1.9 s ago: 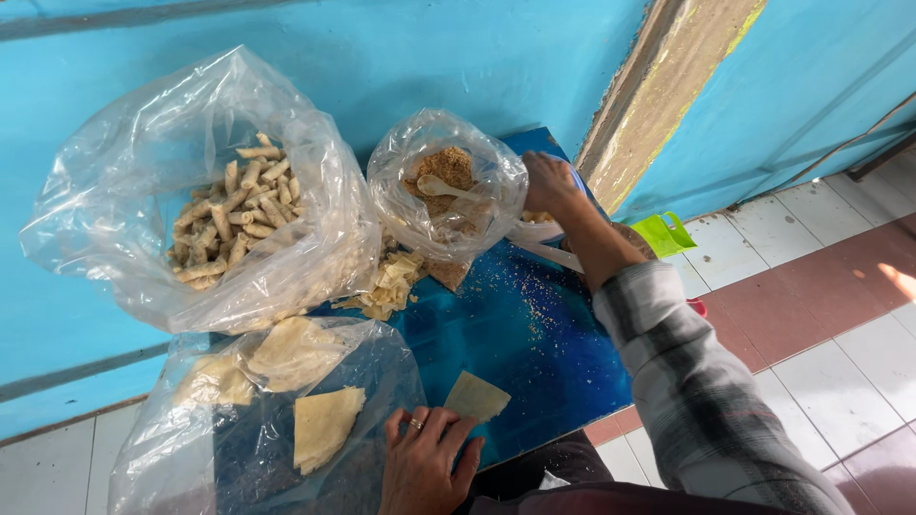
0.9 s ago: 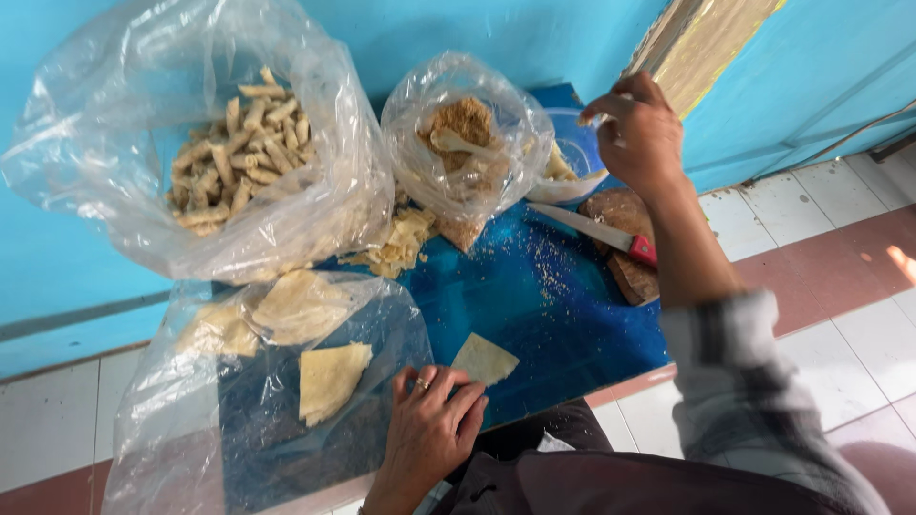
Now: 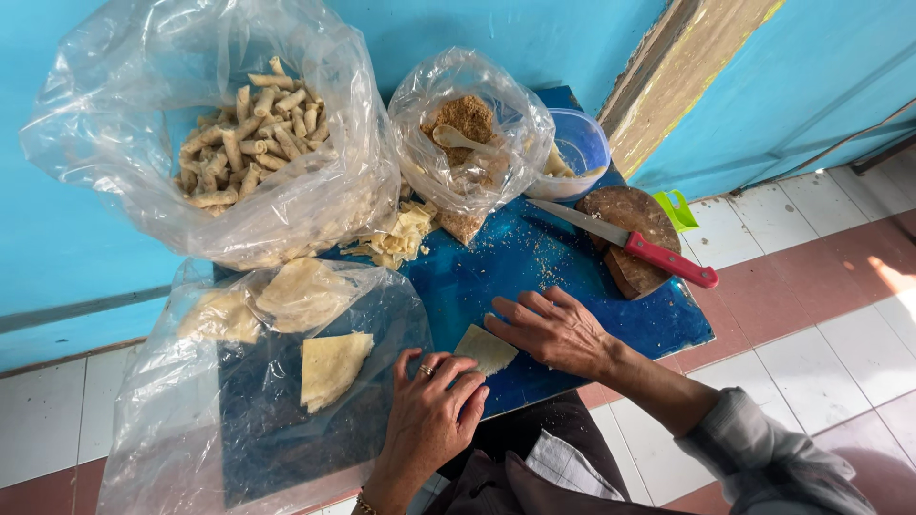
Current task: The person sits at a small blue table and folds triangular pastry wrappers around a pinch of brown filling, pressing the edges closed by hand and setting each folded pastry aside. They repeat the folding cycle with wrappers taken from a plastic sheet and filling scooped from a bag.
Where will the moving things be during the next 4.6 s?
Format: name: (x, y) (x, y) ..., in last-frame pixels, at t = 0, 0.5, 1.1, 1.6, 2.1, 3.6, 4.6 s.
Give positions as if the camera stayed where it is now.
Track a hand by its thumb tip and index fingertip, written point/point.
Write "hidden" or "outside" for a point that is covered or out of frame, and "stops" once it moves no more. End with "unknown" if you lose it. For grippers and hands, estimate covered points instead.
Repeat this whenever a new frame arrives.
small translucent plastic spoon: (459, 140) (459, 140) (459, 140) (459, 140) (451, 140) (449, 143) (496, 345)
left hand: (483, 392)/(479, 381) (484, 392)/(479, 382) (482, 394)/(479, 382) (482, 394)/(480, 383) (486, 393)/(484, 382) (478, 387)/(477, 386) (461, 367)/(456, 345)
right hand: (526, 327)/(492, 311) (521, 327)/(497, 315) (549, 236)/(543, 224) (568, 198)/(569, 180) (474, 148)/(472, 129) (451, 149)/(443, 147) (531, 351)/(516, 332)

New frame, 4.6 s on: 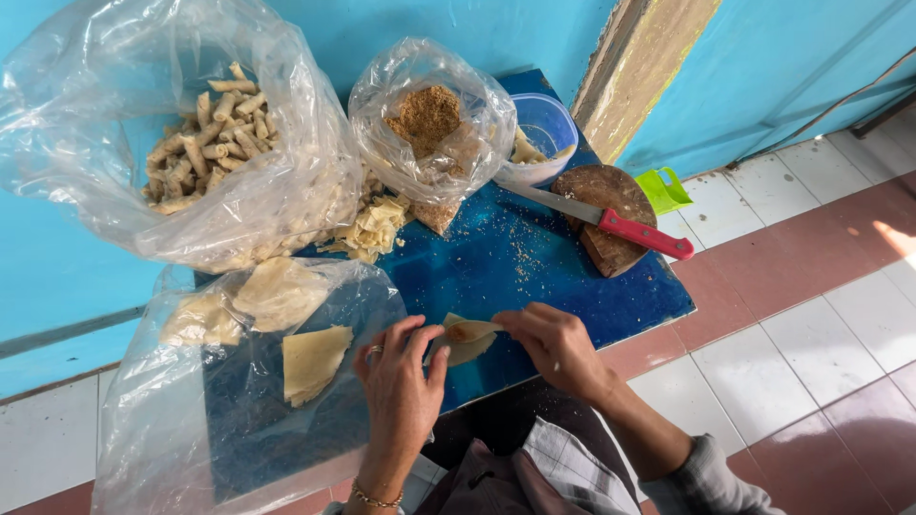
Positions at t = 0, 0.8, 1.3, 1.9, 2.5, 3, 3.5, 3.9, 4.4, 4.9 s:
triangular pastry wrapper: (467, 338) (464, 341) (464, 341) (463, 340) (460, 337) (456, 332) (452, 327) stops
small translucent plastic spoon: (475, 329) (479, 221) (424, 146) stops
left hand: (445, 353)/(438, 332) (437, 362)/(430, 345) (441, 362)/(426, 357) (440, 361)/(432, 362) (457, 363)/(447, 338) (454, 357)/(451, 341) (449, 340)/(443, 342) (450, 354)/(449, 345) (448, 336)/(442, 339) (446, 339)/(443, 335)
right hand: (512, 333)/(496, 315) (535, 249)/(506, 217) (488, 295)/(490, 292) (490, 338)/(497, 331) (477, 361)/(475, 335) (478, 369)/(463, 348) (463, 340)/(460, 333) (460, 346)/(460, 335) (462, 351)/(460, 337) (462, 342)/(457, 329)

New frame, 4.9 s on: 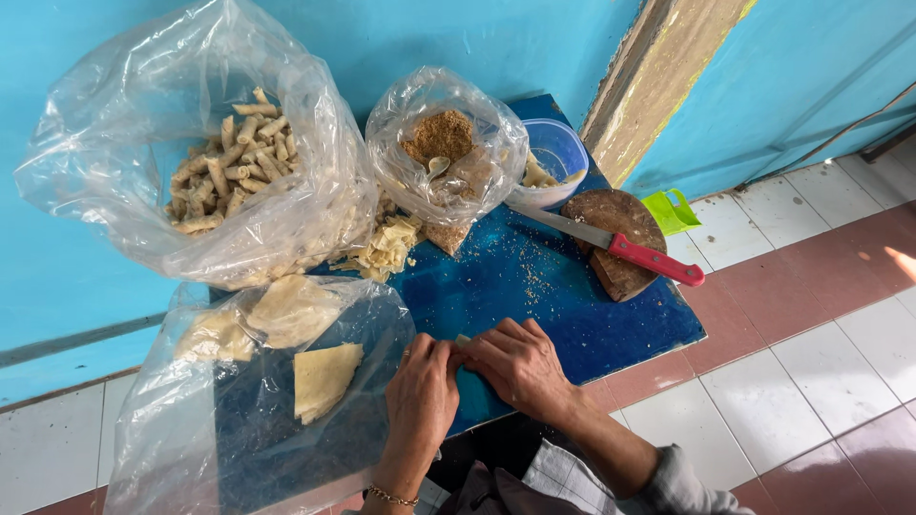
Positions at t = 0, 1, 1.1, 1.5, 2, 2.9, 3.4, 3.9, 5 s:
triangular pastry wrapper: (461, 345) (460, 339) (457, 332) (425, 351) hidden hidden hidden hidden hidden
triangular pastry wrapper: hidden hidden hidden hidden (323, 380) (318, 369) (322, 370) (321, 370) (425, 313)
left hand: (453, 359)/(450, 355) (456, 352)/(454, 333) (455, 347)/(449, 324) (406, 364)/(411, 367) (290, 409)/(278, 394) (321, 392)/(302, 380) (323, 389)/(310, 381) (337, 391)/(315, 385) (314, 396)/(308, 377)
right hand: (469, 363)/(464, 350) (483, 364)/(468, 335) (475, 357)/(466, 327) (447, 349)/(435, 330) (329, 341)/(302, 330) (337, 390)/(334, 373) (337, 392)/(332, 378) (340, 389)/(338, 377) (437, 286)/(434, 285)

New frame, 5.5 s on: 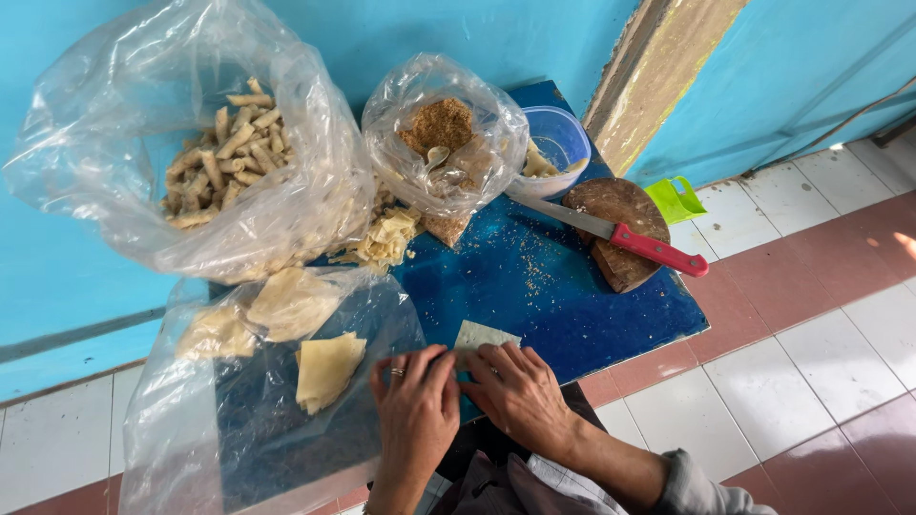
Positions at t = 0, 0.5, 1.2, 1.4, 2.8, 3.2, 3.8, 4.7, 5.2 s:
small translucent plastic spoon: (435, 159) (435, 159) (435, 159) (435, 159) (439, 155) hidden hidden (458, 146) (495, 331)
right hand: (469, 391)/(471, 359) (543, 154)/(528, 144) (574, 159)/(554, 146) (515, 340)/(475, 324) (451, 150)/(453, 143) (428, 159)/(438, 152) (443, 132)/(440, 135) (477, 146)/(476, 147) (518, 322)/(512, 313)

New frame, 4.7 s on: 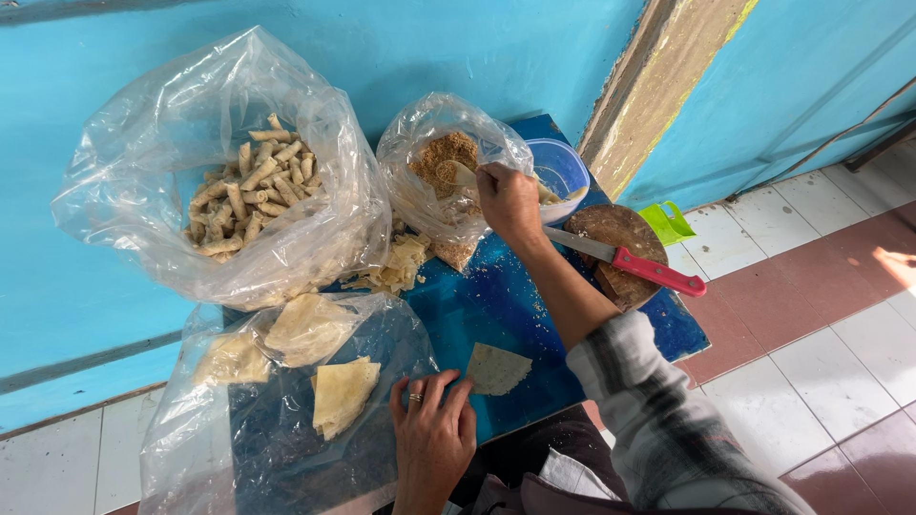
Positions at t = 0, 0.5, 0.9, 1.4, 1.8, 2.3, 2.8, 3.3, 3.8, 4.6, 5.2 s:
triangular pastry wrapper: (495, 369) (495, 369) (499, 368) (498, 369) (501, 369) (491, 369) (492, 370) (492, 368) (488, 360) (482, 356) (480, 353)
small translucent plastic spoon: (464, 175) (504, 353) (502, 358) (516, 277) (444, 179) (448, 193) stops
left hand: (462, 403)/(466, 387) (467, 396)/(471, 368) (481, 399)/(484, 372) (481, 396)/(473, 361) (492, 388)/(483, 368) (470, 392)/(457, 385) (472, 390)/(461, 373) (485, 395)/(481, 380) (479, 388)/(480, 373) (472, 369)/(468, 364) (475, 365)/(469, 368)
right hand: (481, 174)/(479, 175) (526, 343)/(520, 335) (525, 356)/(516, 344) (552, 273)/(535, 269) (447, 183)/(438, 174) (520, 366)/(528, 353) (513, 374)/(528, 358) (507, 372)/(520, 365) (498, 402)/(495, 371) (497, 387)/(491, 374) (492, 378)/(490, 364)

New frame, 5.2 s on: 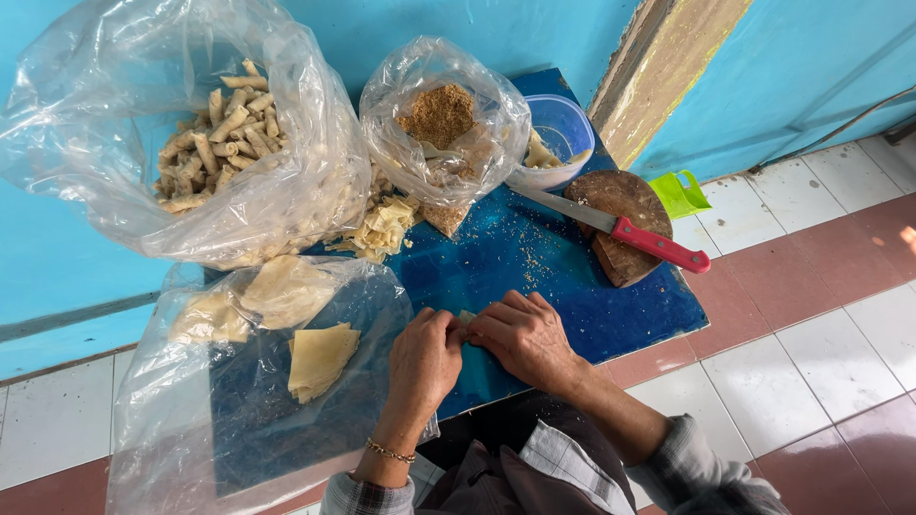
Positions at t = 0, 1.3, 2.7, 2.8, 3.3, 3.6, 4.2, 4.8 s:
triangular pastry wrapper: hidden (325, 359) (328, 354) (329, 351) (345, 334) (405, 283) (474, 338) (474, 338)
left hand: (461, 333)/(455, 335) (459, 333)/(461, 318) (322, 377)/(314, 378) (333, 381)/(320, 377) (332, 369)/(314, 359) (330, 370)/(323, 351) (459, 365)/(457, 345) (458, 373)/(456, 356)
right hand: (477, 346)/(476, 333) (476, 326)/(473, 307) (340, 368)/(329, 348) (343, 360)/(339, 348) (344, 316)/(346, 318) (425, 260)/(419, 260) (542, 243)/(524, 226) (533, 140)/(536, 130)

